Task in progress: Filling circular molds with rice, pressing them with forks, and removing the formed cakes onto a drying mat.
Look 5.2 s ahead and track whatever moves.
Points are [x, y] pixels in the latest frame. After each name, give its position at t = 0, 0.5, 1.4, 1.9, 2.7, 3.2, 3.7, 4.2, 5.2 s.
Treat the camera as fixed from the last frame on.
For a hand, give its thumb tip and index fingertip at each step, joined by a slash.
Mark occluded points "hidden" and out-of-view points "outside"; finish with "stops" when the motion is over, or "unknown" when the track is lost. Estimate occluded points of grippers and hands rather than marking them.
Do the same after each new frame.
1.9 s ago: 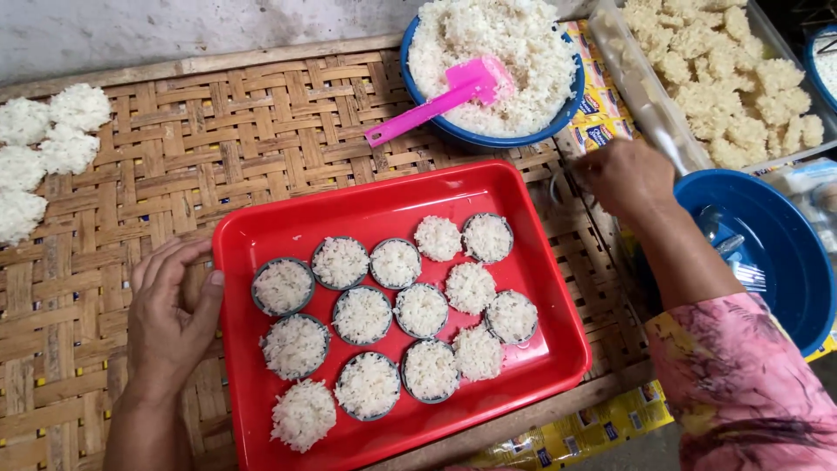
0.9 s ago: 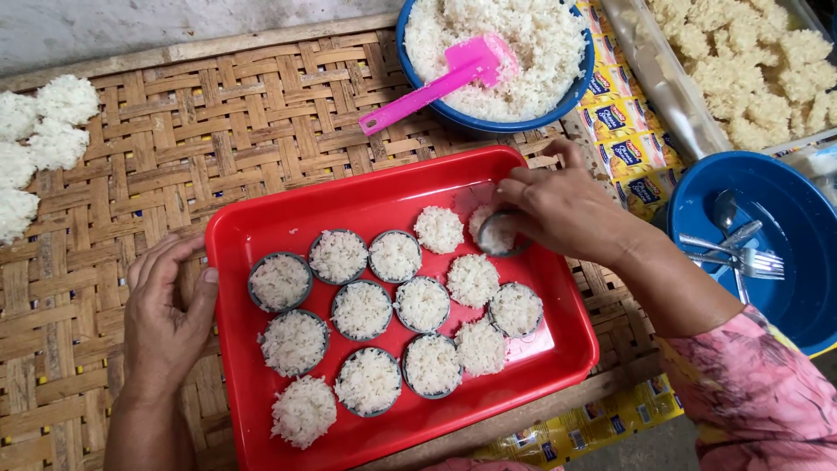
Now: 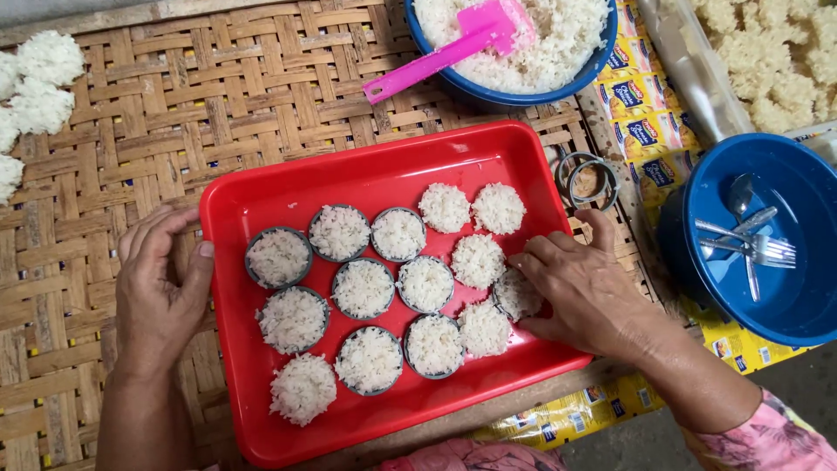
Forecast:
gray ring mold: [518, 294] [524, 308] [598, 220] stops
gray ring mold: [398, 234] [398, 234] [398, 234] [398, 234] [392, 243] [393, 239] [611, 220] [601, 221] [601, 221]
right hand: [528, 325]/[517, 261] [527, 306]/[537, 286] [494, 233]/[483, 229] [474, 229]/[477, 218] [429, 249]/[388, 213] [401, 223]/[403, 213] [625, 201]/[618, 188] [366, 244]/[316, 210] [343, 241]/[315, 210]

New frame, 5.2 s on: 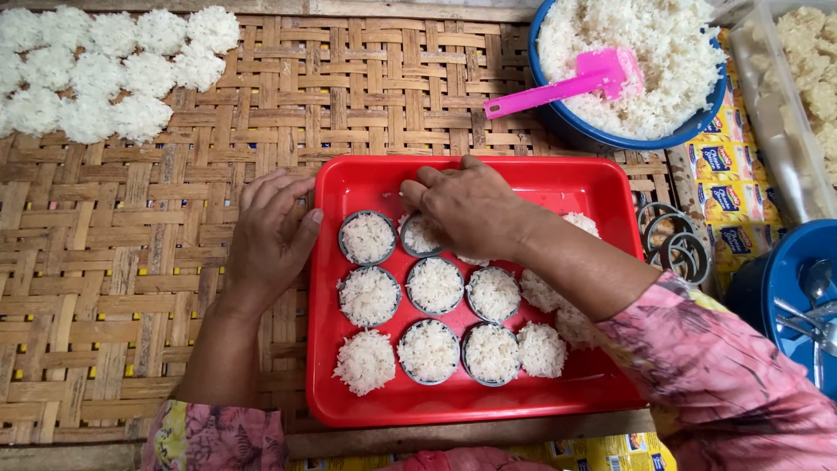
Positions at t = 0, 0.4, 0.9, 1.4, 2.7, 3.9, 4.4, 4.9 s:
gray ring mold: [425, 233] [607, 234] [677, 299] [686, 332] stops
gray ring mold: [434, 285] [434, 285] [434, 285] [430, 291] hidden hidden [684, 288] [684, 288]
gray ring mold: [493, 294] [493, 294] [493, 294] [493, 294] [493, 294] [695, 322] [692, 310] [692, 310]
right hand: [437, 231]/[417, 198] [611, 204]/[605, 186] [675, 261]/[674, 232] [452, 298]/[416, 274] [584, 285]/[555, 278] [720, 297]/[713, 297] [571, 344]/[532, 327] [501, 324]/[481, 326]

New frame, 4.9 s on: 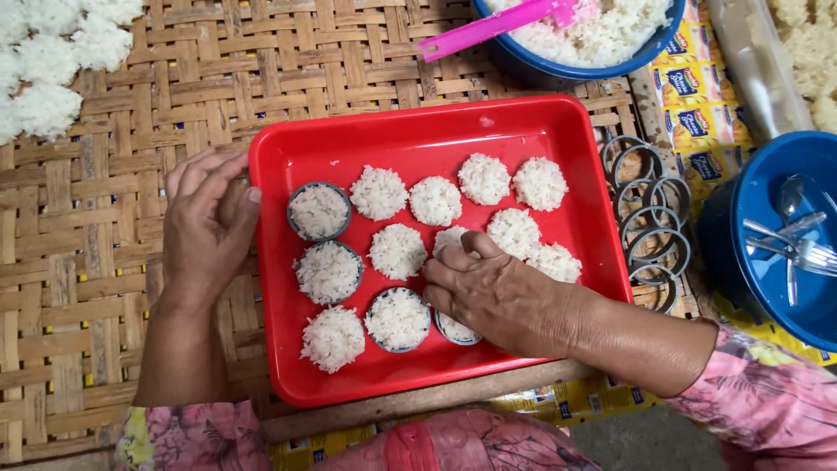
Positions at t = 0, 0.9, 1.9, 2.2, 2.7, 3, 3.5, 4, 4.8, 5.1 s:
gray ring mold: [459, 318] [558, 279] hidden hidden hidden hidden hidden hidden hidden hidden
gray ring mold: [398, 319] [398, 319] [394, 324] [394, 331] [516, 274] [644, 126] [619, 130] [619, 130] hidden hidden
gray ring mold: [319, 212] [319, 212] [319, 212] [319, 212] [319, 212] [319, 212] [319, 212] [318, 212] [633, 115] [628, 114]
right hand: [461, 289]/[440, 293] [587, 282]/[570, 261] [422, 314]/[373, 287] [412, 304]/[380, 294] [541, 262]/[525, 248] [672, 121]/[675, 111] [420, 184]/[414, 168] [355, 217]/[303, 169] [667, 113]/[668, 99] [619, 102]/[629, 97]

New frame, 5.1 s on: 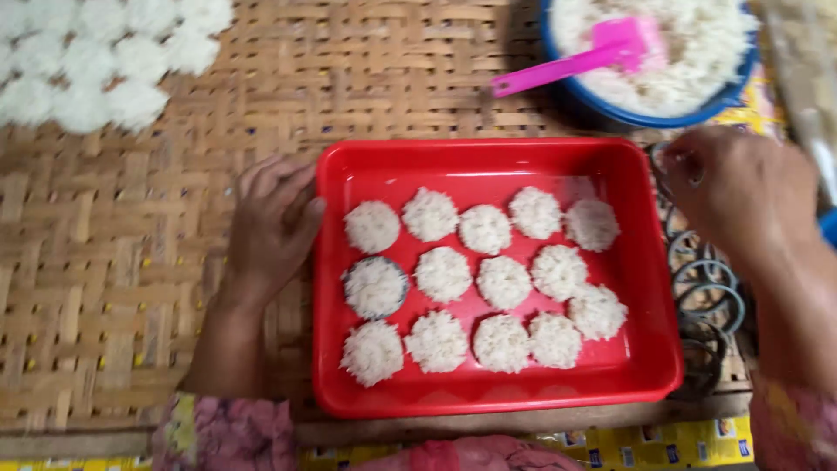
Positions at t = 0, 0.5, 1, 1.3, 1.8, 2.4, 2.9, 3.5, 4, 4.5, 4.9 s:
red plastic tray: [494, 275] [494, 275] [494, 275] [494, 275] [494, 275] [494, 275] [499, 257] [370, 222] [296, 222] [276, 209] [276, 209]
gray ring mold: [375, 288] [370, 291] [378, 294] [382, 291] [447, 314] [678, 156] hidden hidden hidden hidden hidden
round rice cake: [430, 215] [430, 215] [430, 215] [430, 215] [430, 215] [430, 215] [430, 215] [430, 215] [430, 215] [301, 172] [281, 159]
left hand: [322, 204]/[315, 170] [318, 198]/[314, 163] [319, 199]/[316, 162] [320, 198]/[317, 164] [325, 200]/[319, 161] [320, 205]/[312, 171] [330, 289]/[329, 258] [193, 295]/[192, 252] [152, 282]/[153, 243] [103, 328]/[85, 289] [119, 386]/[100, 361]
right hand: [679, 159]/[689, 155] [395, 295]/[356, 257] [393, 305]/[366, 254] [379, 283]/[367, 249] [445, 286]/[438, 278] [714, 150]/[720, 150] [659, 246]/[676, 242] [546, 192]/[551, 190] [334, 146]/[309, 138] [299, 185]/[276, 156] [289, 175]/[253, 168]

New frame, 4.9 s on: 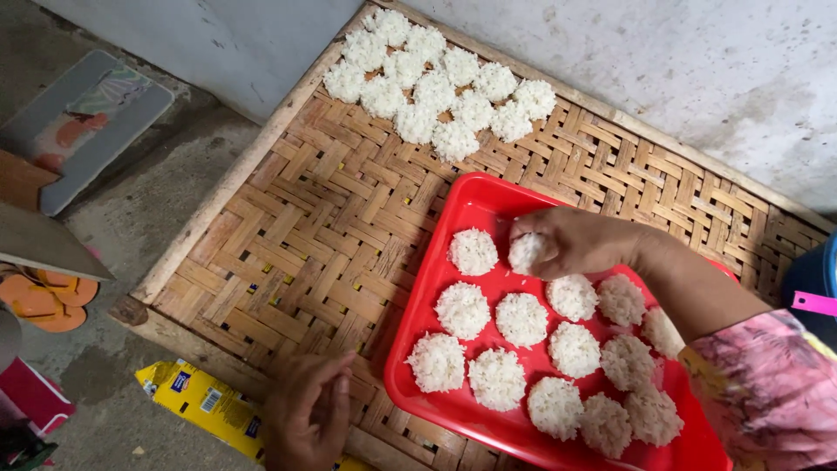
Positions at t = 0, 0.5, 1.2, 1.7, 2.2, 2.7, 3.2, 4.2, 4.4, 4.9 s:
round rice cake: [528, 253] [372, 115] [322, 104] stops
round rice cake: [473, 251] [473, 251] [473, 251] [473, 251] [480, 247] [489, 256] [407, 142] [365, 129] stops
round rice cake: [463, 310] [463, 310] [463, 310] [463, 310] [463, 310] [463, 310] [463, 310] [463, 310] [464, 304] [488, 310]
left hand: [345, 384]/[351, 356] [368, 386]/[368, 356] [374, 381]/[375, 352] [358, 379]/[360, 352] [363, 372]/[365, 346] [359, 371]/[363, 343] [360, 374]/[363, 345] [386, 404]/[372, 354] [402, 404]/[380, 348] [404, 406]/[386, 350]
right hand: [544, 277]/[508, 250] [384, 102]/[366, 91] [307, 127]/[331, 95] [402, 141]/[442, 162] [477, 265]/[488, 229] [484, 277]/[487, 251] [406, 115]/[391, 117] [454, 216]/[444, 229] [468, 302]/[440, 275] [494, 325]/[480, 302]

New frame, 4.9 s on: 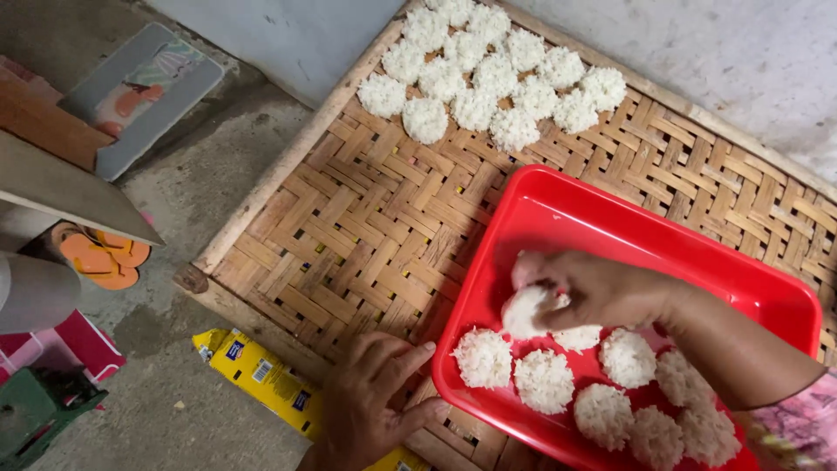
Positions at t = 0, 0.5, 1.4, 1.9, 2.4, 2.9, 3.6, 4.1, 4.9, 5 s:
round rice cake: [530, 311] [468, 147] [463, 141] stops
round rice cake: [483, 357] [483, 357] [483, 357] [484, 388] [450, 215] [349, 116] [348, 129] [364, 125] stops
round rice cake: [577, 335] [577, 335] [577, 335] [577, 335] [577, 335] hidden hidden [567, 335] [584, 300] [563, 258]
left hand: [444, 402]/[431, 345] [449, 410]/[432, 348] [438, 395]/[439, 325] [437, 405]/[441, 336] [454, 417]/[452, 344] [459, 421]/[457, 355] [456, 420]/[456, 356] [449, 410]/[451, 341] [449, 415]/[452, 349] [451, 416]/[455, 349]
right hand: [538, 328]/[523, 303] [477, 151]/[461, 121] [504, 325]/[484, 319] [506, 416]/[474, 372] [446, 189]/[433, 188] [357, 99]/[359, 98] [354, 138]/[351, 137] [582, 342]/[526, 315] [584, 317]/[554, 297] [565, 256]/[528, 226]

